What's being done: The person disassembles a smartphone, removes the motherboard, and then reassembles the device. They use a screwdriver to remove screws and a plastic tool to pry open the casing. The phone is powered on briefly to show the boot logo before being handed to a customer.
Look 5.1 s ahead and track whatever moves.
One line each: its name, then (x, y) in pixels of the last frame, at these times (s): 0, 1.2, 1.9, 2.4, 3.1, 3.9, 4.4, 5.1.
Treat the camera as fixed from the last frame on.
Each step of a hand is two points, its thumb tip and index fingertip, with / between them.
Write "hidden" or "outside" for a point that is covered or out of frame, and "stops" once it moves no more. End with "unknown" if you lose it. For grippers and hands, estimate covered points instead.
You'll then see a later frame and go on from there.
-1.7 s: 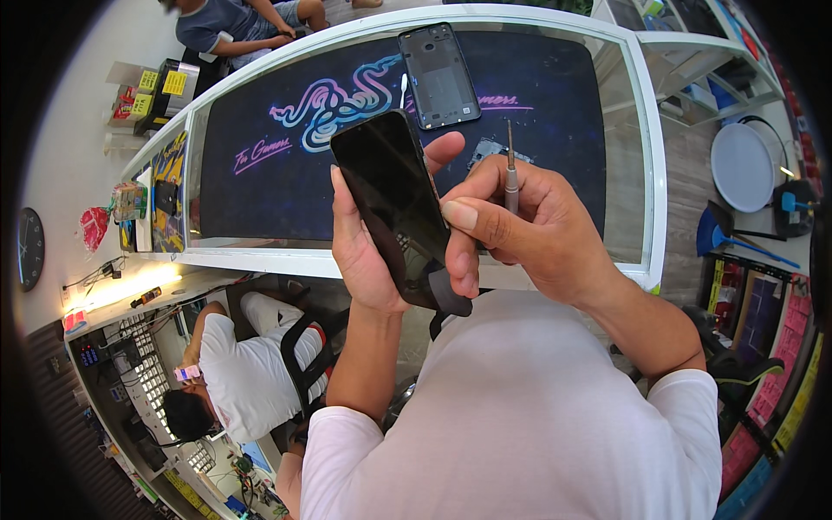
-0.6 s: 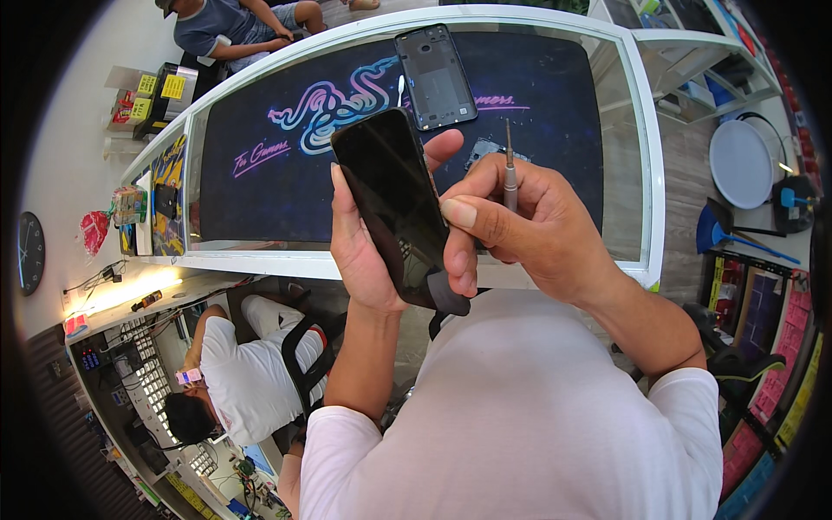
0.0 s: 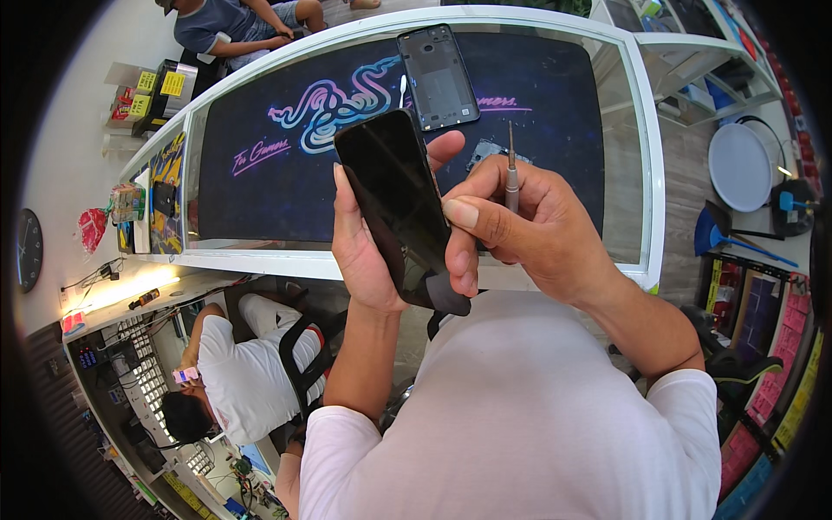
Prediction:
black Realme smartphone: (399, 211) (392, 195) (386, 198) (384, 199) (383, 201) (386, 199) (300, 165) (263, 129)
silver precision screwdriver: (512, 179) (624, 140) (596, 150) (588, 130) (616, 126) (593, 144) (495, 162) (329, 212)
left hand: (330, 168)/(439, 131) (329, 179)/(417, 146) (326, 180)/(411, 144) (322, 181)/(409, 144) (322, 186)/(405, 148) (324, 183)/(415, 164) (241, 177)/(318, 125) (214, 147)/(280, 99)
right hand: (463, 206)/(462, 220) (620, 114)/(583, 103) (593, 116)/(569, 114) (586, 117)/(562, 119) (627, 111)/(600, 130) (591, 123)/(576, 148) (571, 156)/(582, 185) (350, 224)/(378, 197)

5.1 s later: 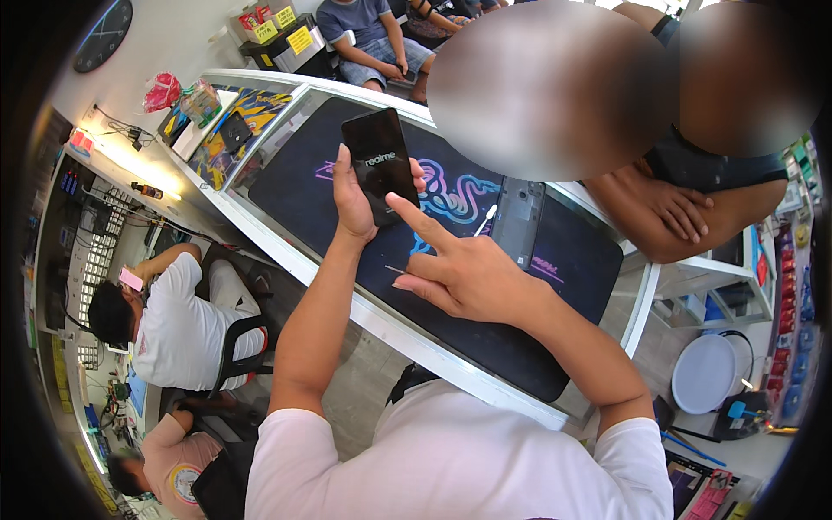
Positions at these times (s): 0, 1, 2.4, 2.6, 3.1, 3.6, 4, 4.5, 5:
left hand: (336, 145)/(408, 154) (337, 140)/(392, 133) (338, 137)/(403, 141) stops
right hand: (409, 289)/(438, 283) (400, 284)/(419, 282) (404, 283)/(426, 277) (403, 295)/(427, 289) (401, 301)/(422, 295) (407, 288)/(393, 278) (410, 284)/(376, 263) (423, 292)/(382, 277) (419, 293)/(380, 283)

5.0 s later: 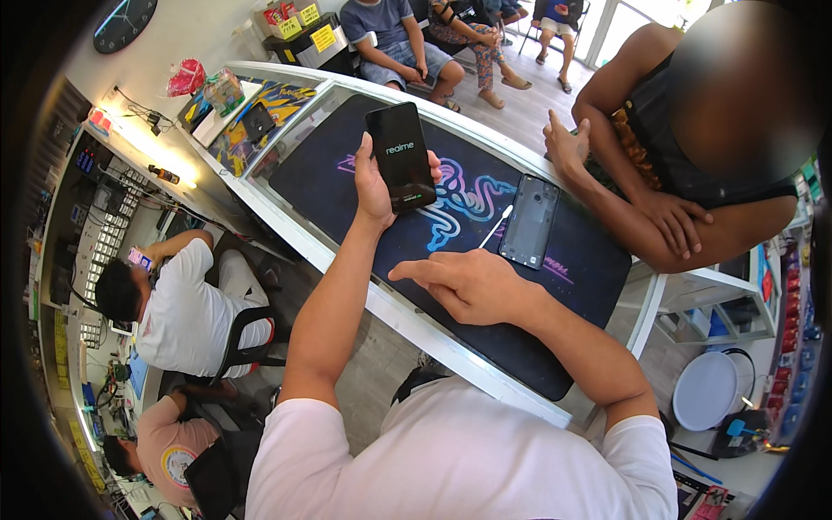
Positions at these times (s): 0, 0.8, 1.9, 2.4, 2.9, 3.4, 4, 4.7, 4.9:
black Realme smartphone: (400, 156) (400, 156) (400, 157) (400, 158) (400, 157) (403, 161) (392, 223) (394, 235) (394, 235)
silver precision screwdriver: hidden hidden (431, 294) (423, 294) (416, 294) (402, 322) (674, 212) (591, 311) (587, 317)
left hand: (362, 133)/(423, 141) (361, 133)/(421, 140) (362, 134)/(422, 140) (361, 134)/(421, 140) (363, 132)/(420, 133) (370, 134)/(424, 148) (355, 188)/(424, 190) (360, 208)/(425, 204) (351, 208)/(428, 211)
right hand: (431, 286)/(395, 274) (433, 288)/(392, 273) (412, 313)/(459, 297) (410, 307)/(420, 291) (428, 312)/(422, 291) (426, 324)/(397, 310) (624, 194)/(603, 161) (588, 319)/(594, 291) (586, 326)/(591, 303)

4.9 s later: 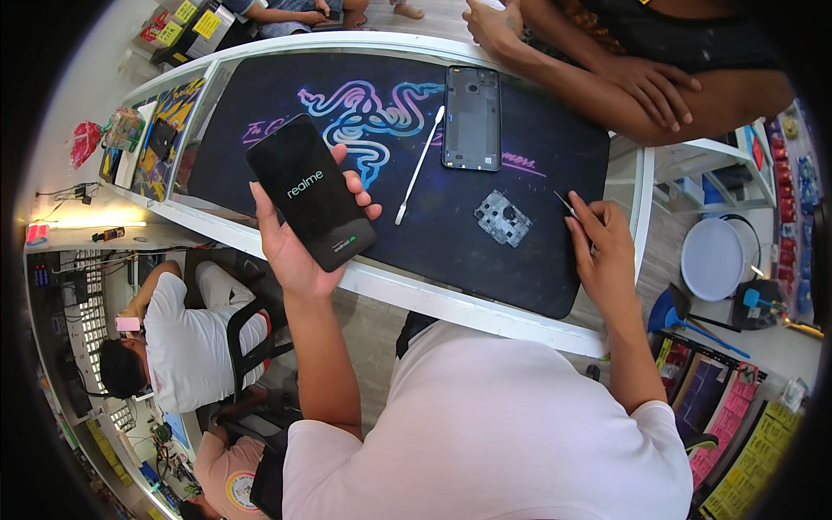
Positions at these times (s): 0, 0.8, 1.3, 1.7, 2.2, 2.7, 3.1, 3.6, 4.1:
black Realme smartphone: (311, 192) (341, 222) (348, 225) (384, 214) (452, 234) (454, 226) (469, 240) stops
silver precision screwdriver: (572, 212) (603, 241) stops
black motherboard cover plate: (503, 218) (503, 218) (505, 221) (513, 214) (536, 207) (536, 212) (483, 200) stops
left hand: (253, 186)/(341, 149) (283, 207)/(383, 181) (291, 212)/(391, 189) (330, 190)/(427, 181) (445, 234)/(456, 195) (453, 231)/(452, 197) (466, 240)/(467, 207) stops
right hand: (575, 223)/(574, 195) (524, 244)/(543, 206) (507, 242)/(530, 213) (526, 222)/(535, 208) (575, 216)/(570, 202) (556, 218)/(558, 188) (511, 197)/(516, 184) (517, 187)/(520, 177) (512, 180)/(516, 165)

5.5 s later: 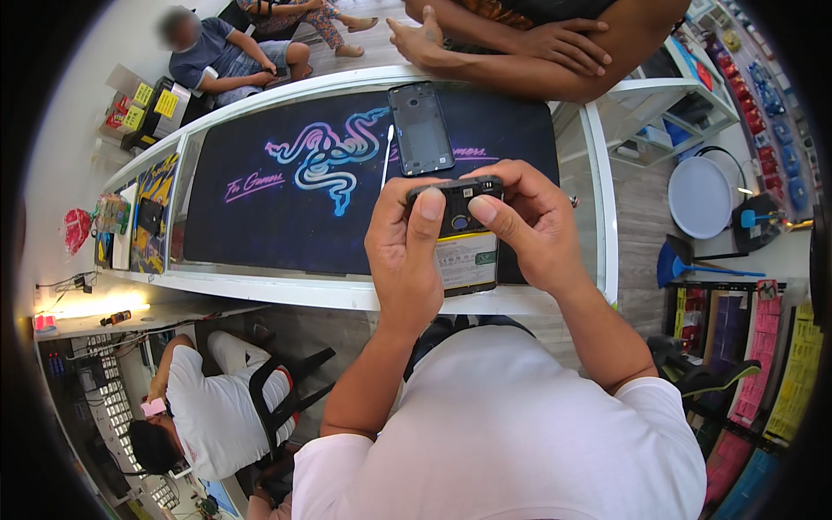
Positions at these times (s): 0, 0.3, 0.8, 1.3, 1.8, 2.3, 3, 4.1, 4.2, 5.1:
black Realme smartphone: (462, 234) (462, 231) (466, 239) (454, 240) (414, 249) (348, 279) (412, 256) (511, 240) (511, 241) (514, 221)
black motherboard cover plate: (458, 205) (459, 189) (468, 198) (458, 212) (414, 214) (337, 239) (404, 217) (529, 205) (529, 205) (534, 187)
left hand: (428, 196)/(444, 187) (430, 203)/(447, 198) (441, 216)/(447, 201) (421, 213)/(421, 202) (369, 216)/(385, 202) (298, 250)/(316, 233) (363, 226)/(381, 207) (509, 241)/(503, 206) (509, 241)/(504, 206) (522, 234)/(513, 188)
right hand: (475, 211)/(466, 180) (473, 205)/(469, 181) (465, 209)/(467, 183) (456, 222)/(460, 196) (410, 223)/(417, 195) (331, 245)/(340, 219) (393, 224)/(402, 202) (510, 200)/(514, 184) (509, 199)/(515, 184) (509, 184)/(527, 167)

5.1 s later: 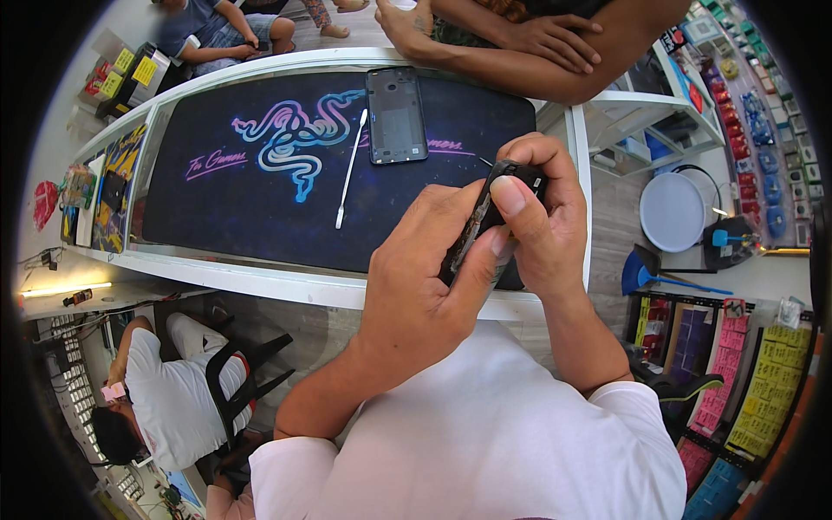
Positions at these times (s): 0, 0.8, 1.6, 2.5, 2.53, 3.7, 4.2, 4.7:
black Realme smartphone: (489, 225) (472, 244) (464, 246) (449, 242) (445, 247) (428, 285) (422, 277) (431, 284)
black motherboard cover plate: (515, 190) (488, 205) (484, 211) (469, 214) (466, 217) (458, 260) (450, 266) (457, 270)
left hand: (496, 239)/(491, 189) (448, 213)/(466, 200) (442, 214)/(462, 199) (438, 240)/(437, 239) (436, 244)/(434, 242) (414, 266)/(415, 265) (413, 275)/(412, 269) (419, 281)/(419, 272)
right hand: (488, 184)/(509, 168) (475, 206)/(486, 180) (470, 211)/(476, 188) (478, 180)/(461, 167) (478, 184)/(459, 170) (466, 232)/(432, 226) (451, 247)/(425, 238) (461, 257)/(433, 245)

